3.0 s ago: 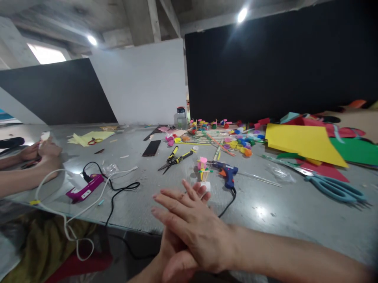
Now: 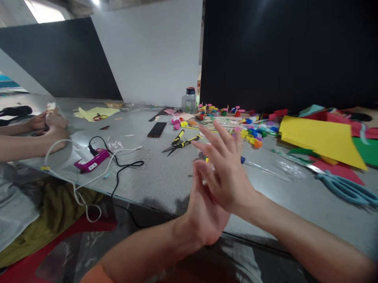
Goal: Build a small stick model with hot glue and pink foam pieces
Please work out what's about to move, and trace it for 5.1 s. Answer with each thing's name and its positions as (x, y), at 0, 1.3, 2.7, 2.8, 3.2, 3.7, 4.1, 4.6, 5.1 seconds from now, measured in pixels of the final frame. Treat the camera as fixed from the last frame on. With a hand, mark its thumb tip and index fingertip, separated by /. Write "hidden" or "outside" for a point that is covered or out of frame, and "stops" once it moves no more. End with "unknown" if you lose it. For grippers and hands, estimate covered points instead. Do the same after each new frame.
left hand: (199, 162)/(228, 152) (256, 144)/(250, 143) (251, 143)/(246, 145) (251, 143)/(246, 145) (254, 144)/(246, 145) (252, 143)/(246, 144) (252, 140)/(246, 142) (252, 140)/(248, 141) (250, 141)/(245, 144)
right hand: (200, 156)/(190, 144) (252, 139)/(252, 140) (253, 142)/(248, 138) (251, 144)/(248, 143) (251, 142)/(248, 145) (253, 140)/(250, 145) (251, 141)/(251, 148) (253, 137)/(249, 143) (254, 136)/(251, 147)

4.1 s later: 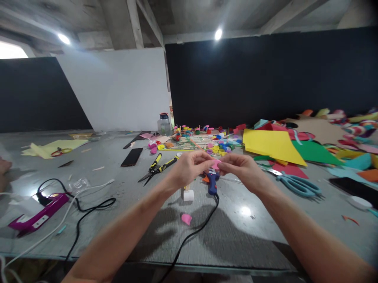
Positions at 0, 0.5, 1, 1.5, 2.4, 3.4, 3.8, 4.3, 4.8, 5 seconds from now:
flattened pink foam clay piece: (216, 165) (216, 165) (216, 166) (214, 168) (204, 162) (193, 164) (194, 165) (194, 168) stops
yellow stick model with bottle-cap wheels and pink seat: (188, 193) (188, 193) (188, 193) (188, 193) (189, 184) (180, 192) (179, 192) (178, 191) stops
left hand: (217, 163)/(215, 163) (218, 162)/(216, 162) (217, 163)/(214, 165) (218, 164)/(216, 167) (188, 177)/(186, 173) (189, 179)/(191, 173) (190, 179)/(190, 172) (191, 178)/(191, 172) (189, 179)/(191, 173) (188, 180)/(191, 174)
right hand: (216, 164)/(220, 168) (218, 159)/(217, 164) (218, 158)/(219, 167) (216, 165)/(218, 171) (203, 159)/(209, 163) (191, 163)/(197, 166) (192, 163)/(199, 166) (196, 166)/(197, 168) (196, 163)/(196, 168) (195, 167)/(194, 170)

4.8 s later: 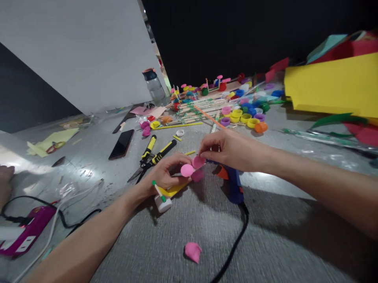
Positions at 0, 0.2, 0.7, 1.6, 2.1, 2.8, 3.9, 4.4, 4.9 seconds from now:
flattened pink foam clay piece: (198, 161) (195, 164) (213, 146) (59, 198) (46, 194) (80, 199) (92, 188) (141, 203) (175, 166)
yellow stick model with bottle-cap wheels and pink seat: (175, 189) (176, 189) (181, 187) (181, 187) (181, 187) (181, 187) (181, 187) (195, 186) (223, 178)
blue hot glue gun: (234, 180) (234, 180) (234, 180) (225, 168) (198, 122) (125, 129) (148, 159) (150, 147) (150, 147)
left hand: (191, 179)/(193, 170) (190, 182)/(194, 171) (177, 163)/(182, 157) (91, 195)/(99, 200) (66, 188)/(75, 189) (96, 202)/(100, 204) (107, 186)/(110, 188) (156, 215)/(159, 209) (189, 173)/(186, 176)
right hand: (201, 155)/(201, 162) (199, 162)/(197, 166) (212, 145)/(216, 152) (225, 182)/(230, 169) (197, 138)/(200, 122) (104, 148)/(110, 128) (113, 158)/(124, 148) (220, 204)/(211, 180) (257, 192)/(251, 172)

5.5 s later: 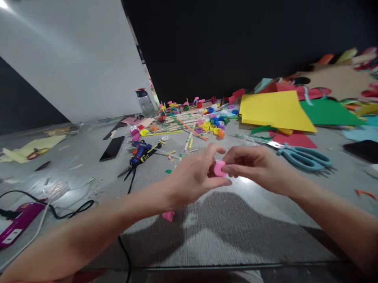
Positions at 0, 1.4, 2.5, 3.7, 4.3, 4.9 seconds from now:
flattened pink foam clay piece: (220, 168) (218, 157) (215, 160) (216, 160) (214, 161) (212, 160)
left hand: (229, 180)/(227, 157) (215, 155)/(203, 158) (216, 158)/(213, 160) (213, 159)/(210, 161) (215, 157)/(212, 160) (205, 143)/(204, 144)
right hand: (221, 167)/(227, 174) (216, 157)/(229, 162) (213, 159)/(225, 164) (213, 156)/(228, 163) (211, 160)/(224, 165) (208, 162)/(215, 164)

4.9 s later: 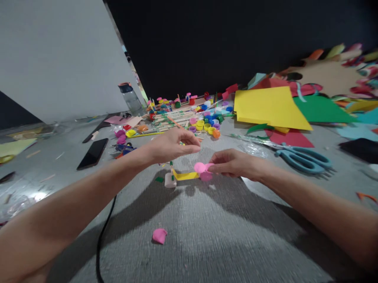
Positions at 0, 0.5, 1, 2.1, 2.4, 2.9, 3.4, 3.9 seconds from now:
flattened pink foam clay piece: (209, 167) (207, 168) (215, 170) (208, 169) (207, 168) (201, 190) (189, 213) (188, 212)
yellow stick model with bottle-cap wheels and pink seat: (187, 176) (187, 176) hidden (204, 179) (202, 179) (177, 186) (171, 196) (170, 195)
left hand: (201, 149)/(199, 150) (196, 174)/(196, 163) (214, 175)/(209, 171) (206, 167)/(206, 167) (207, 173)/(207, 166) (201, 222)/(199, 216) (186, 213)/(181, 227) (184, 204)/(178, 220)
right hand: (204, 171)/(212, 172) (201, 172)/(210, 173) (213, 174)/(216, 170) (211, 170)/(214, 172) (209, 165)/(219, 175) (203, 194)/(216, 197) (189, 223)/(204, 230) (185, 216)/(200, 222)

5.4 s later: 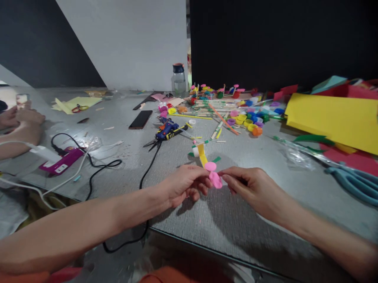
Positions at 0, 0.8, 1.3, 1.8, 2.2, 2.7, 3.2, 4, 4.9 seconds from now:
left hand: (213, 174)/(213, 181) (227, 191)/(215, 202) (224, 191)/(216, 202) (209, 193)/(209, 191) (223, 213)/(212, 182) (218, 209)/(208, 180) (221, 202)/(214, 177) (223, 215)/(213, 181) (218, 202)/(210, 177)
right hand: (222, 178)/(217, 186) (215, 186)/(229, 199) (217, 184)/(230, 199) (226, 181)/(216, 180) (223, 194)/(212, 178) (223, 192)/(214, 174) (219, 193)/(207, 175) (223, 196)/(210, 181) (218, 186)/(207, 170)

